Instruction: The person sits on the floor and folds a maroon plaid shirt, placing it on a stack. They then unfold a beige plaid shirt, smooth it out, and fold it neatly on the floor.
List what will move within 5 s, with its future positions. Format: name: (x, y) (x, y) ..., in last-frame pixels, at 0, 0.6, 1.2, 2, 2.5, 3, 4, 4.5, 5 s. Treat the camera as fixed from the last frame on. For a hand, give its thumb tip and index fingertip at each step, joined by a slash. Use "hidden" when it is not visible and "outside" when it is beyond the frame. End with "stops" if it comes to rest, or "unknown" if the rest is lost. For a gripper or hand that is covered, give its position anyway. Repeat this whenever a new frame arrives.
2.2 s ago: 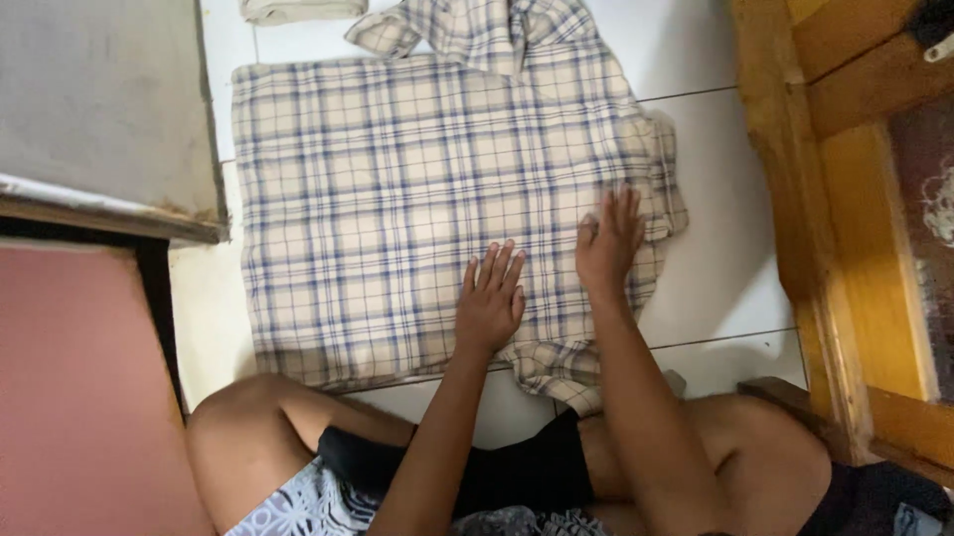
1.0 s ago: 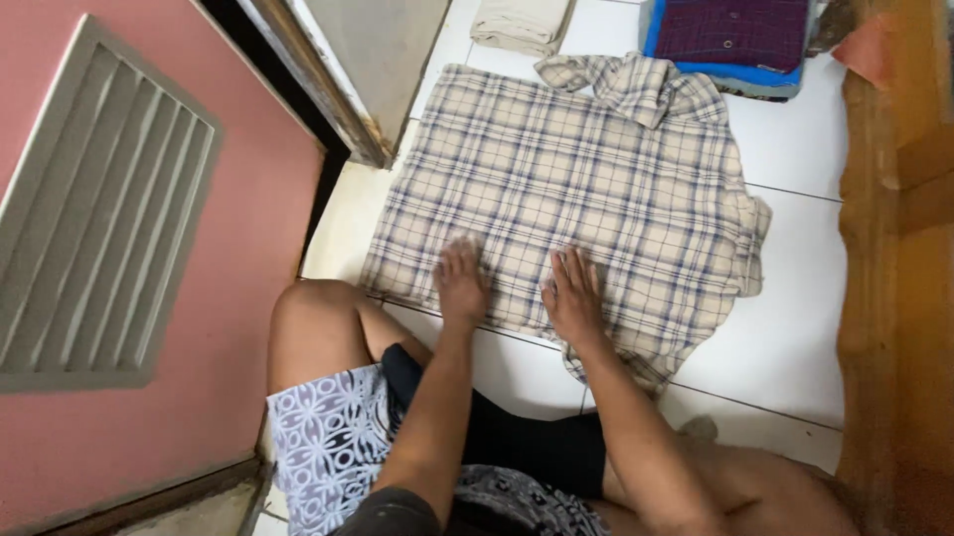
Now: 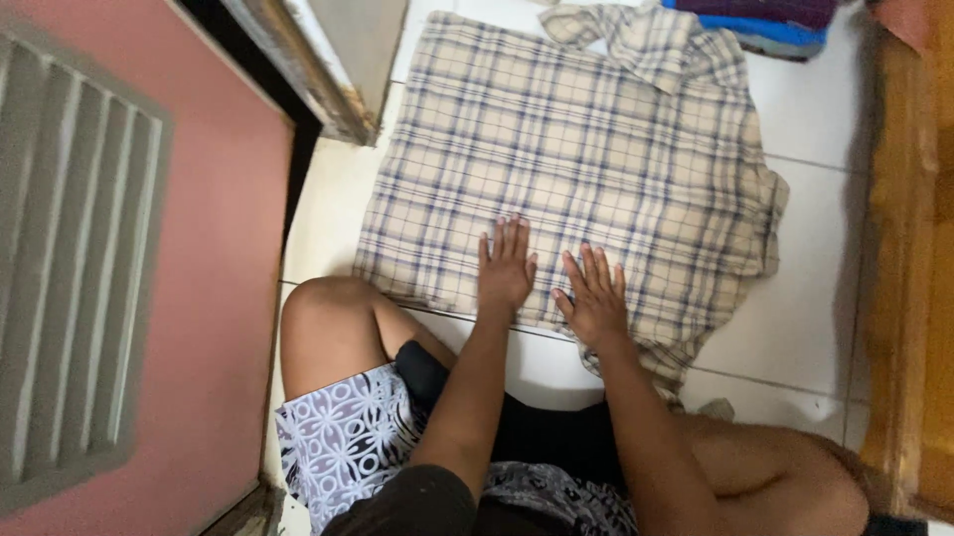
beige plaid shirt: (574, 182) (574, 182) (565, 190) (569, 197) (571, 198) (578, 193) (583, 202) (593, 201) (609, 199)
left hand: (536, 256)/(526, 222) (541, 258)/(532, 222) (553, 269)/(545, 235) (591, 346)/(603, 320) (593, 343)/(602, 317) (599, 317)/(602, 276) (584, 314)/(593, 277) (658, 332)/(674, 312) (679, 319)/(730, 289)
right hand: (551, 292)/(565, 253) (659, 278)/(689, 264) (716, 296)/(724, 284) (701, 378)/(705, 379) (705, 353)/(704, 361) (667, 316)/(692, 303) (721, 353)/(717, 344) (685, 352)/(688, 359) (695, 363)/(698, 370)

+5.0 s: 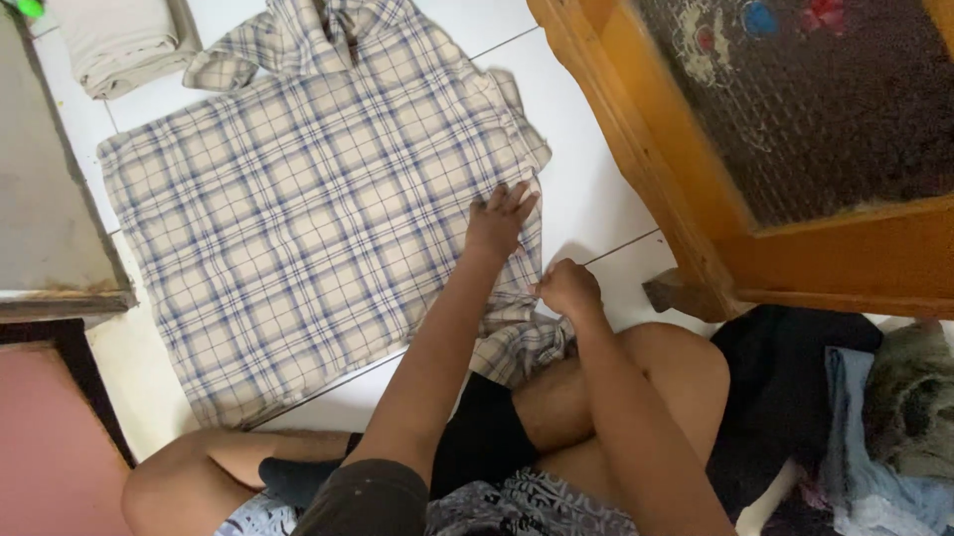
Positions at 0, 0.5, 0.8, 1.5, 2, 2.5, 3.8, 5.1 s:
beige plaid shirt: (331, 220) (328, 220) (331, 216) (331, 205) (329, 203) (328, 210) (337, 217) (325, 240)
left hand: (516, 250)/(535, 196) (524, 268)/(531, 195) (527, 272)/(527, 190) (529, 154)/(542, 159) (541, 160)/(542, 133) (529, 207)/(533, 174) (512, 301)/(480, 224) (401, 352)/(401, 328)
right hand: (531, 291)/(543, 290) (544, 270)/(554, 275) (542, 217)/(528, 215) (544, 215)/(529, 215) (538, 219)/(524, 222) (537, 219)/(524, 222) (556, 213)/(545, 210) (468, 357)/(447, 334)

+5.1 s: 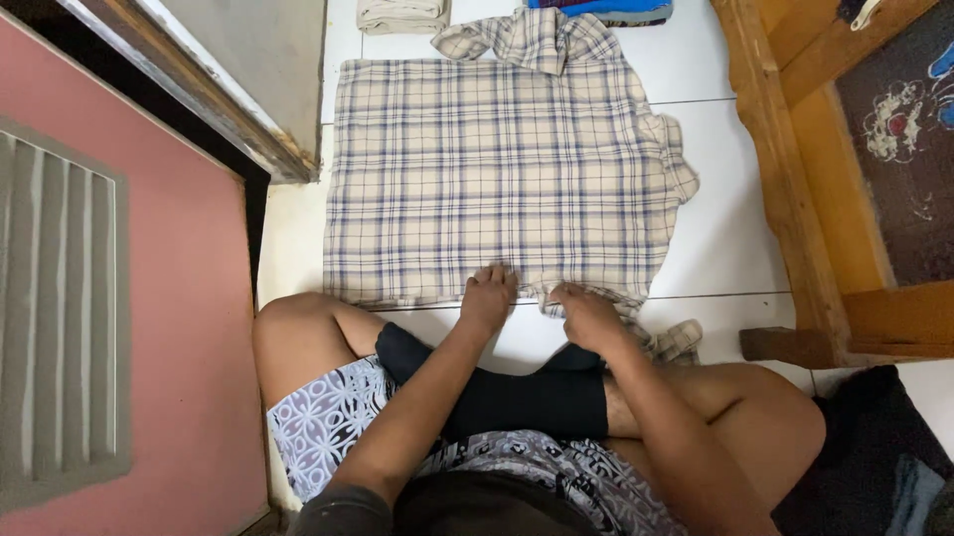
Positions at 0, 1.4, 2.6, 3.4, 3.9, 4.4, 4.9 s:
beige plaid shirt: (499, 179) (492, 142) (497, 150) (482, 140) (482, 123) (497, 144) (499, 139)
left hand: (503, 302)/(509, 283) (369, 224)/(369, 217) (427, 266)/(433, 255) (503, 245)/(510, 230) (445, 209)/(454, 198) (477, 214)/(478, 208) (546, 184)/(545, 188)
right hand: (565, 323)/(553, 299) (588, 199)/(589, 186) (644, 262)/(646, 257) (623, 176)/(625, 164) (606, 88)/(625, 67) (621, 191)/(636, 183) (638, 148)/(634, 153)

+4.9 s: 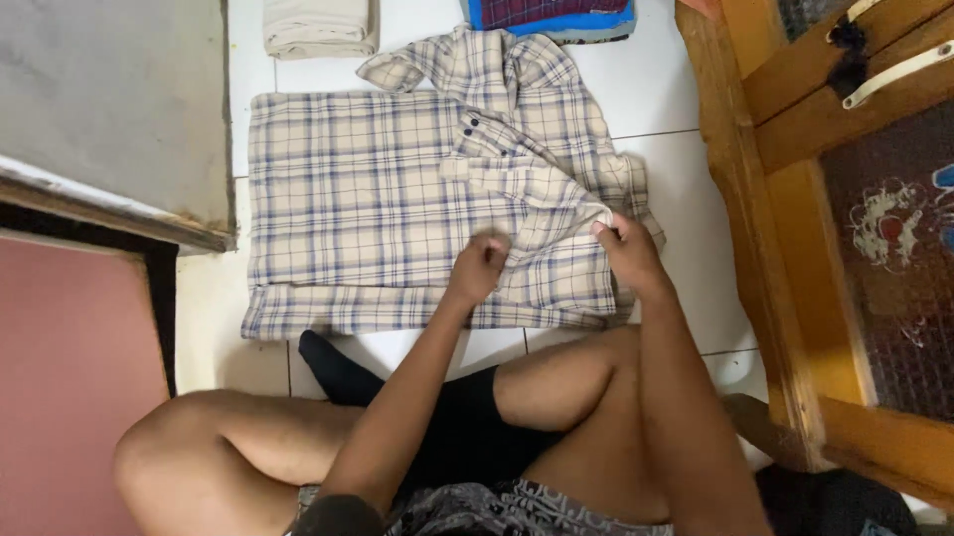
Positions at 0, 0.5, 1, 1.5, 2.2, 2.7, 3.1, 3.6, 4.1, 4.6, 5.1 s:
beige plaid shirt: (440, 205) (435, 201) (437, 188) (451, 190) stops
left hand: (499, 248)/(498, 248) (503, 225)/(502, 223) (486, 212)/(479, 206) (266, 269)/(272, 262) (306, 288)/(301, 280) (288, 255)/(287, 250) (291, 254)/(288, 248) (276, 251)/(275, 247) (278, 250)/(272, 224) (375, 275)/(351, 246) (327, 259)/(294, 241)
right hand: (597, 225)/(592, 224) (608, 199)/(600, 193) (604, 195)/(621, 165) (457, 242)/(446, 227) (474, 252)/(474, 241) (473, 237)/(471, 221) (470, 231)/(473, 221) (467, 228)/(470, 216) (446, 235)/(439, 219) (421, 284)/(418, 248) (423, 286)/(419, 245)

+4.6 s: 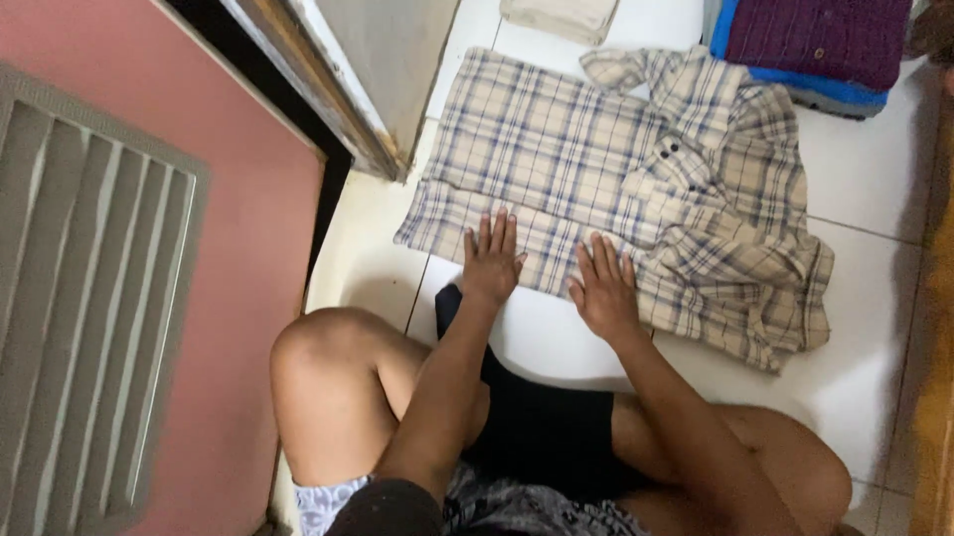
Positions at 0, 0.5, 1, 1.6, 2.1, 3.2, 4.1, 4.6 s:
left hand: (525, 254)/(513, 218) (488, 221)/(462, 193) (535, 253)/(522, 216) (562, 320)/(563, 306) (679, 288)/(688, 281) (723, 267)/(755, 241) (715, 194)/(711, 176) (685, 350)/(724, 323)
right hand: (568, 280)/(579, 245) (565, 282)/(578, 242) (630, 291)/(628, 271) (702, 340)/(699, 317) (821, 366)/(821, 351) (774, 372)/(786, 345) (768, 357)/(770, 340) (777, 348)/(780, 342)

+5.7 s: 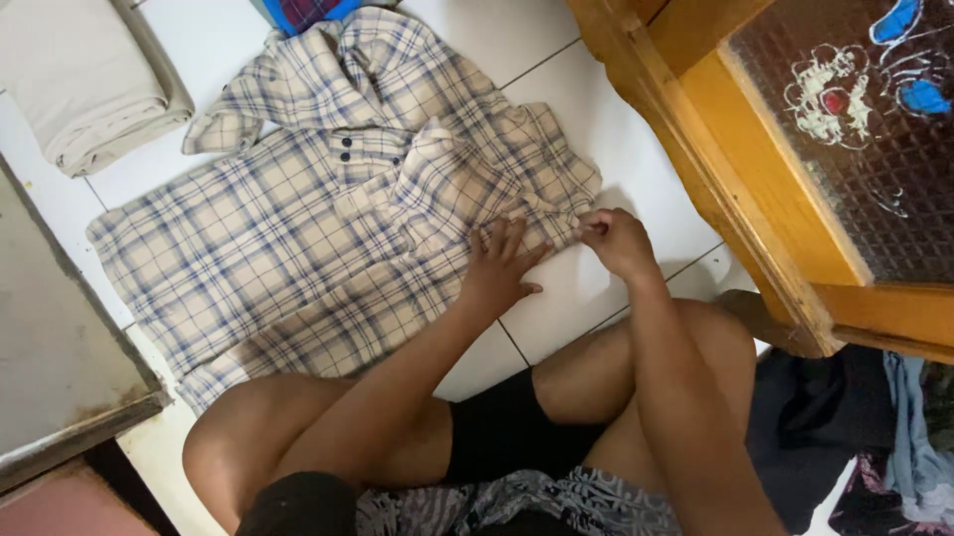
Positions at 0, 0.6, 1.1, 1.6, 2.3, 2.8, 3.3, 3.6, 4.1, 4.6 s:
beige plaid shirt: (346, 205) (365, 219) (365, 236) (352, 231) (348, 227) (351, 222) (345, 226) (346, 226) (350, 226) (362, 224)
left hand: (542, 292)/(546, 245) (484, 263)/(473, 255) (433, 326)/(429, 320) (444, 318)/(427, 306) (450, 314)/(425, 293) (452, 317)/(427, 291) (444, 318)/(422, 289) (444, 313)/(424, 287) (441, 316)/(422, 300) (431, 316)/(416, 313)
right hand: (572, 233)/(581, 225) (598, 222)/(605, 211) (491, 308)/(483, 300) (464, 319)/(459, 310) (458, 310)/(460, 309) (468, 287)/(464, 285) (530, 238)/(514, 247) (581, 216)/(567, 215) stops

